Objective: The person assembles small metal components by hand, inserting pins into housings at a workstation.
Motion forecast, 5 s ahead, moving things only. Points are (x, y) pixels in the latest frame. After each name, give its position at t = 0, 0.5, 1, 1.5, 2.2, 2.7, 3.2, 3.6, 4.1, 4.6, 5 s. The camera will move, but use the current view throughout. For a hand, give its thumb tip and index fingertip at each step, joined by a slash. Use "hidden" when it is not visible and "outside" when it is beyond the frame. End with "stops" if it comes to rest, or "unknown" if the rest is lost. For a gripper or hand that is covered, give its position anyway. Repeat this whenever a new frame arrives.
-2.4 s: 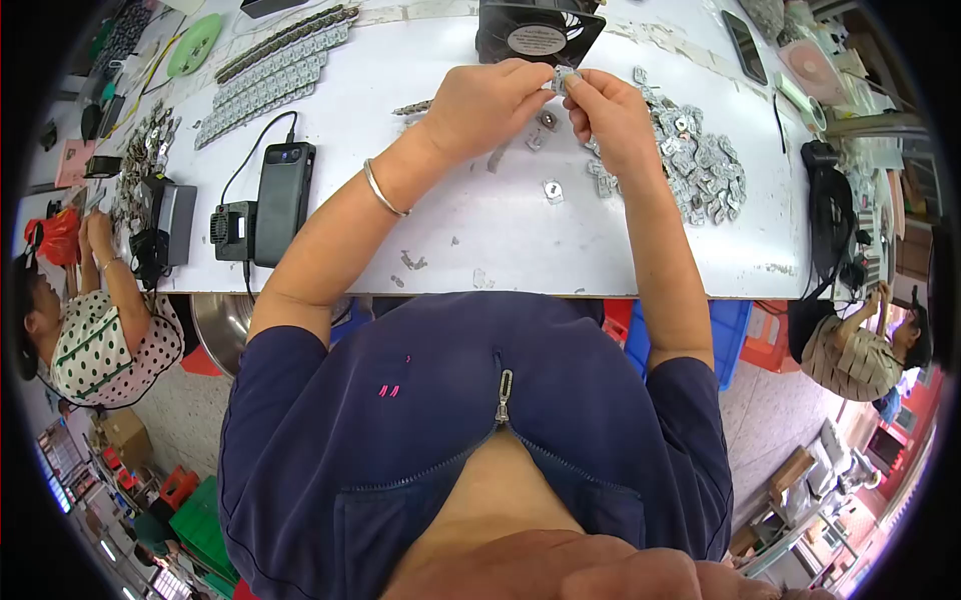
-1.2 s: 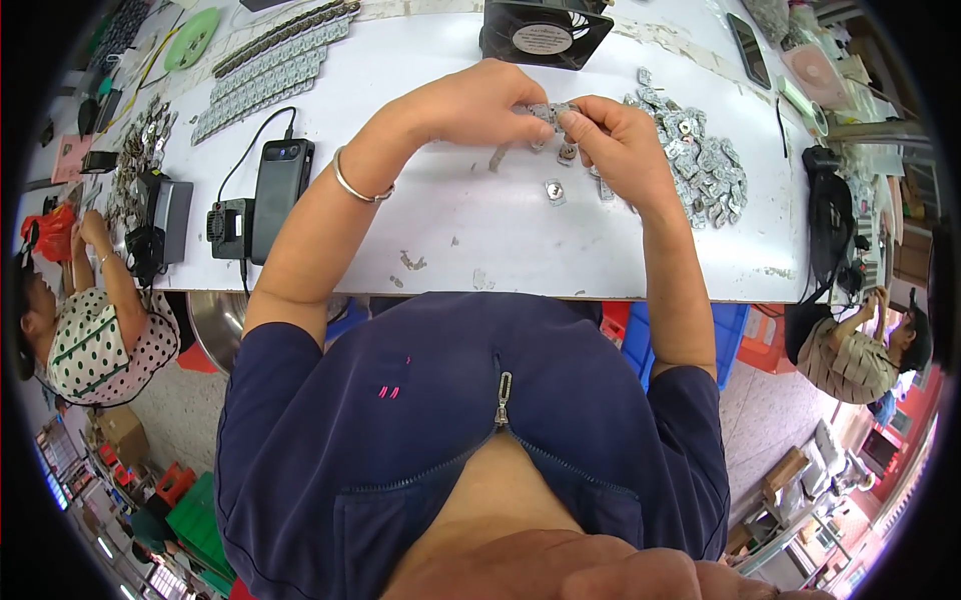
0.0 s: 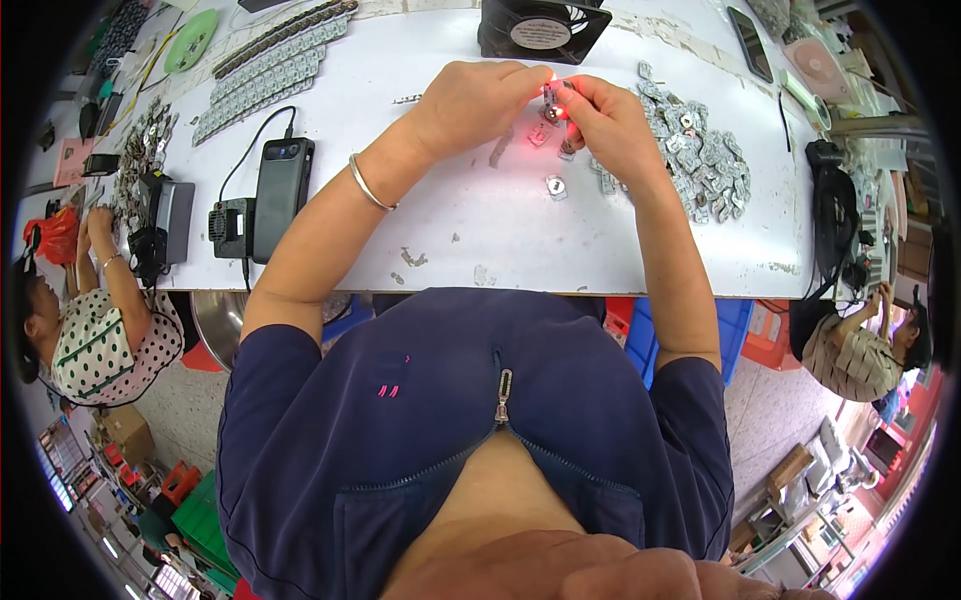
strip of small circuit boards: (410, 100) (412, 100) (418, 113) (540, 118) (487, 137) (408, 92) (455, 98) (492, 105) (537, 117) (529, 122) (520, 120)
small silver LED module: (551, 94) (556, 65) (563, 84) (561, 116) hidden hidden hidden hidden hidden hidden hidden
small silver LED module: hidden hidden hidden hidden (560, 122) (552, 93) (545, 69) (548, 63) (563, 116) hidden hidden
left hand: (529, 92)/(546, 76) (533, 81)/(539, 56) (542, 97)/(549, 79) (553, 140)/(588, 82) (544, 144)/(520, 154) (524, 96)/(541, 75) (521, 72)/(531, 53) (534, 78)/(535, 58) (550, 132)/(573, 93) (533, 159)/(550, 128) (532, 140)/(514, 151)
right hand: (561, 93)/(553, 102) (561, 64)/(554, 71) (567, 83)/(559, 97) (566, 119)/(555, 117) (563, 113)/(551, 130) (555, 93)/(554, 109) (549, 70)/(543, 78) (554, 60)/(543, 72) (573, 123)/(562, 117) (535, 126)/(534, 134) (548, 117)/(543, 126)

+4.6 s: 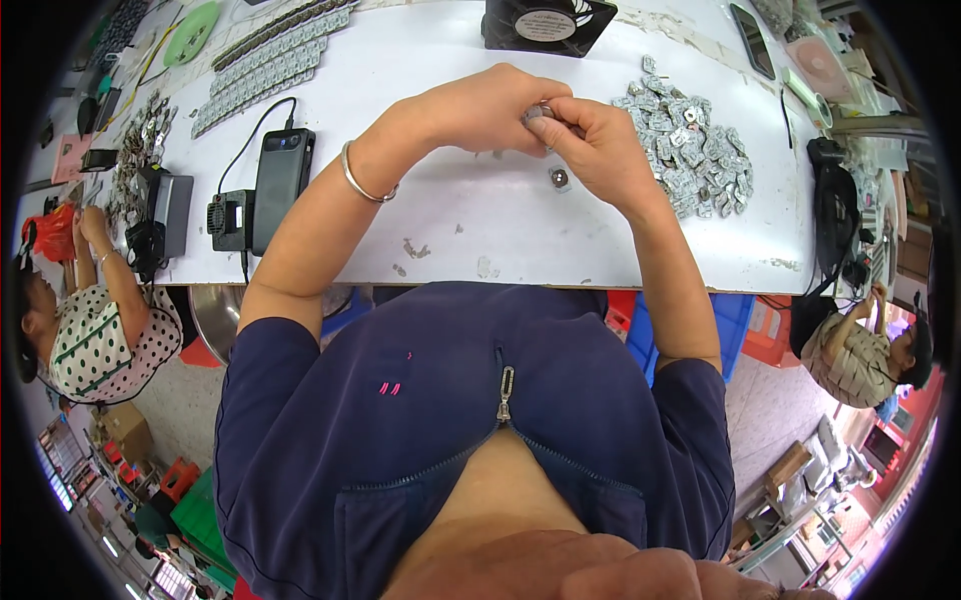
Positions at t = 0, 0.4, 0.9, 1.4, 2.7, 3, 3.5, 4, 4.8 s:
small silver LED module: hidden (555, 112) (560, 84) (548, 65) (551, 108) hidden hidden hidden hidden
small silver LED module: hidden hidden hidden hidden hidden hidden (556, 106) (558, 93) (548, 75)
left hand: (538, 151)/(556, 120) (539, 131)/(520, 142) (534, 88)/(548, 65) (522, 66)/(534, 49) (531, 138)/(570, 84) (540, 138)/(585, 80) (537, 119)/(516, 118) (527, 92)/(535, 92) (523, 79)/(533, 61)
right hand: (541, 118)/(540, 125) (555, 108)/(549, 117) (565, 89)/(569, 108) (551, 67)/(547, 74) (555, 114)/(544, 120) (549, 111)/(541, 115) (557, 109)/(556, 118) (563, 91)/(556, 107) (553, 73)/(559, 94)

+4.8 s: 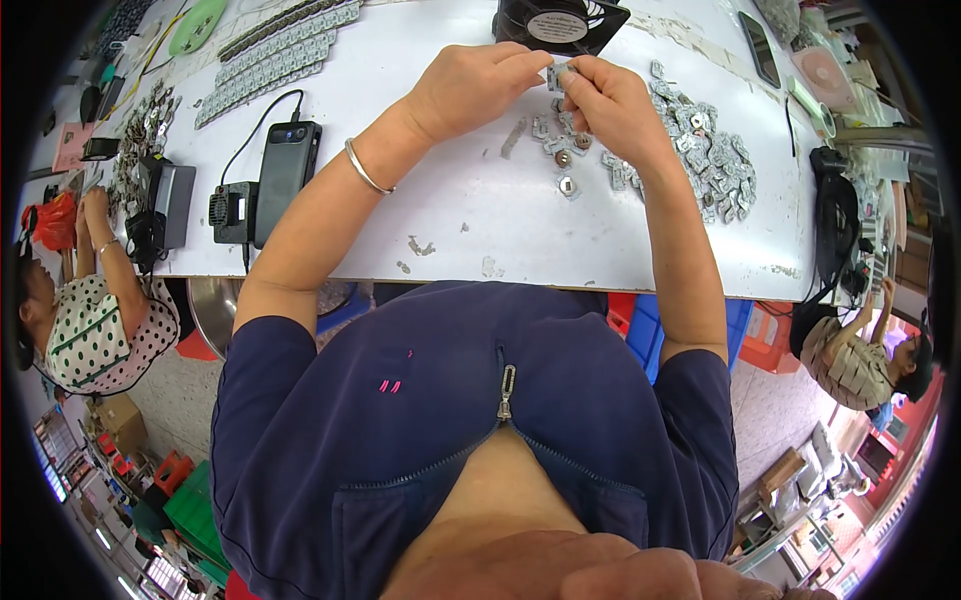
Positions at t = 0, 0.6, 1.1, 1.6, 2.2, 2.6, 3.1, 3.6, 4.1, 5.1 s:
small silver LED module: (557, 76) (552, 49) (526, 42) (545, 48) (589, 51) (559, 62) (519, 60) (526, 40) (550, 93) hidden
left hand: (532, 80)/(543, 62) (531, 51)/(533, 35) (509, 57)/(508, 38) (527, 61)/(531, 43) (573, 61)/(578, 45) (545, 73)/(546, 56) (505, 72)/(503, 56) (503, 54)/(510, 36) (533, 107)/(542, 84) (536, 121)/(512, 132)
right hand: (562, 75)/(567, 96) (559, 48)/(561, 59) (528, 43)/(529, 58) (549, 49)/(546, 58) (593, 49)/(587, 67) (558, 57)/(559, 71) (517, 58)/(518, 74) (527, 38)/(529, 47) (557, 99)/(553, 103) (557, 107)/(560, 126)

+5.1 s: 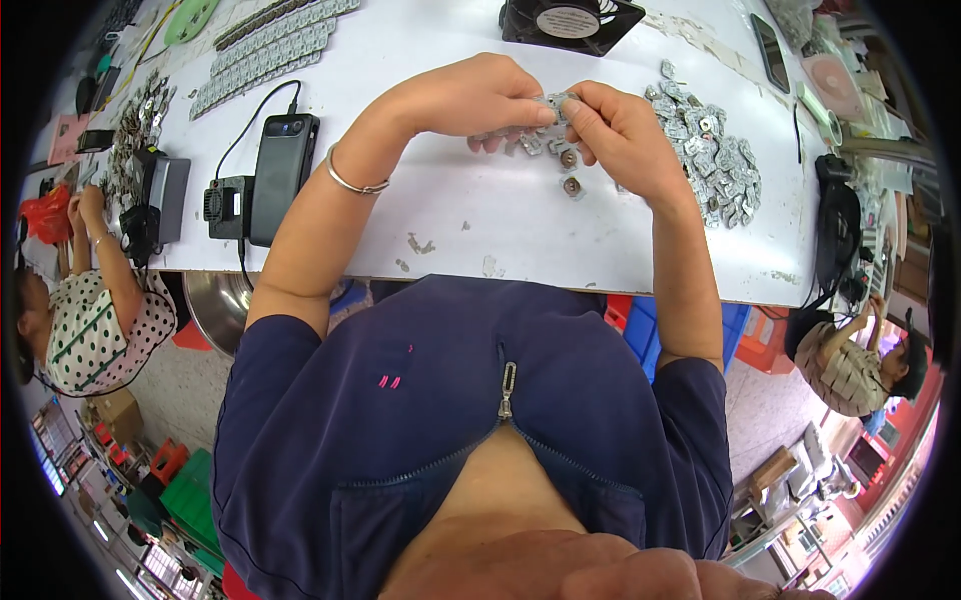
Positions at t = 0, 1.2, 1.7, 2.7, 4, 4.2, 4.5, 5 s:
small silver LED module: (560, 106) (535, 43) (532, 44) (545, 33) hidden hidden hidden hidden
small silver LED module: hidden hidden hidden hidden hidden (544, 102) (551, 79) (531, 57)
left hand: (542, 119)/(517, 128) (500, 45)/(508, 29) (515, 47)/(518, 33) (521, 58)/(515, 41) (532, 123)/(543, 98) (530, 118)/(502, 134) (521, 95)/(519, 108) (512, 61)/(518, 43)
right hand: (565, 106)/(566, 125) (539, 43)/(543, 58) (536, 39)/(539, 54) (544, 32)/(538, 47) (543, 105)/(544, 119) (547, 102)/(543, 118) (551, 80)/(544, 95) (541, 57)/(548, 78)

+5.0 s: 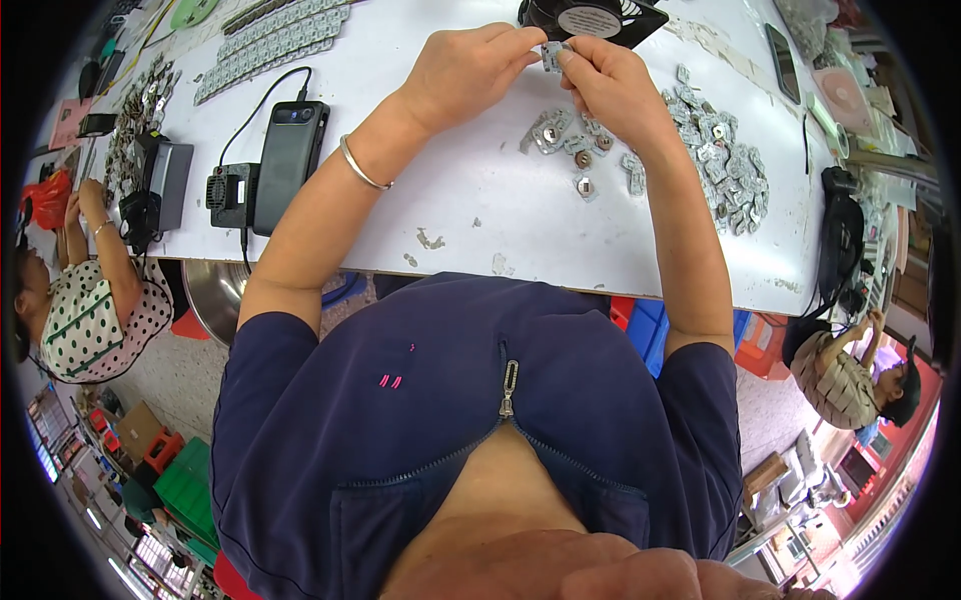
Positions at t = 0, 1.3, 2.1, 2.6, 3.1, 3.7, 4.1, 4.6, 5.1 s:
strip of small circuit boards: hidden (544, 111) (533, 106) (506, 67) hidden hidden hidden (534, 94) (543, 84)
small silver LED module: (551, 55) (566, 109) hidden hidden hidden hidden hidden hidden hidden
small silver LED module: hidden hidden (566, 107) (563, 61) (552, 51) (549, 23) (556, 40) (572, 90) hidden
left hand: (531, 58)/(539, 40) (559, 131)/(600, 72) (549, 113)/(518, 135) (518, 54)/(543, 48) (531, 57)/(544, 38) (521, 34)/(523, 11) (539, 55)/(543, 35) (543, 104)/(582, 62) (560, 84)/(577, 59)
right hand: (561, 56)/(567, 78) (572, 113)/(561, 109) (569, 98)/(560, 119) (566, 67)/(567, 77) (559, 57)/(565, 77) (551, 19)/(554, 33) (562, 43)/(560, 63) (583, 99)/(573, 91) (564, 90)/(558, 96)

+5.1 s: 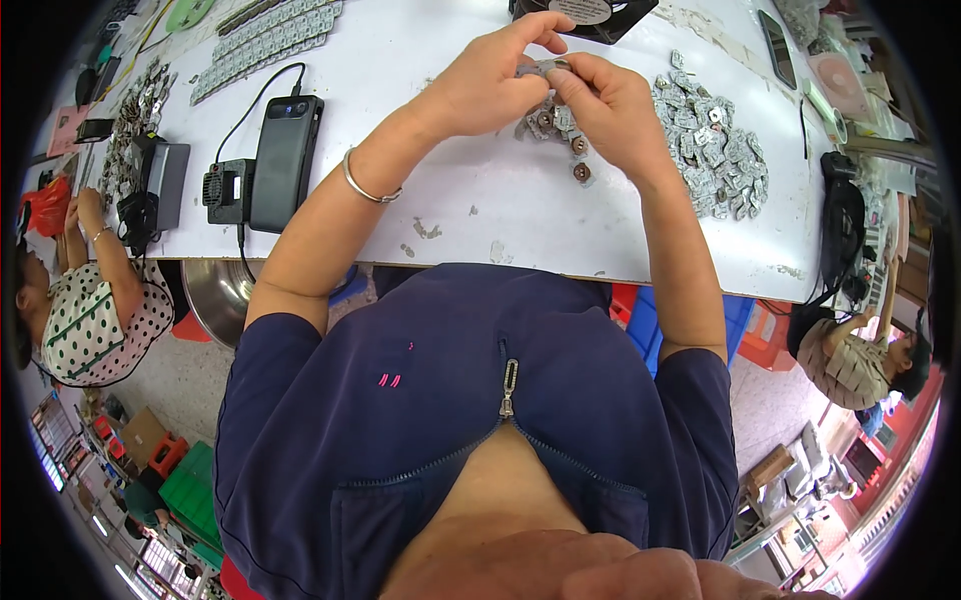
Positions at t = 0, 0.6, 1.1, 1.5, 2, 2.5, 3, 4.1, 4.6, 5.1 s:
strip of small circuit boards: (536, 70) (534, 88) (514, 98) (514, 98) (525, 91) (538, 84) hidden hidden hidden hidden
small silver LED module: hidden (561, 77) (547, 44) (537, 11) (557, 47) (572, 81) hidden hidden hidden hidden
small silver LED module: hidden hidden hidden hidden hidden hidden (564, 77) (550, 32) (624, 96) (632, 138)
left hand: (552, 69)/(568, 43) (540, 66)/(530, 94) (526, 46)/(537, 28) (513, 20)/outside (538, 60)/(538, 44) (528, 95)/(599, 44) (540, 87)/(577, 45) (536, 49)/(535, 32) (575, 118)/(569, 87) (634, 161)/(628, 91)
right hand: (556, 75)/(551, 82) (565, 72)/(552, 92) (554, 44)/(548, 51) (540, 6)/(542, 24) (560, 56)/(554, 66) (573, 90)/(557, 86) (573, 74)/(560, 89) (559, 28)/(554, 50) (620, 104)/(613, 102) (636, 142)/(630, 130)

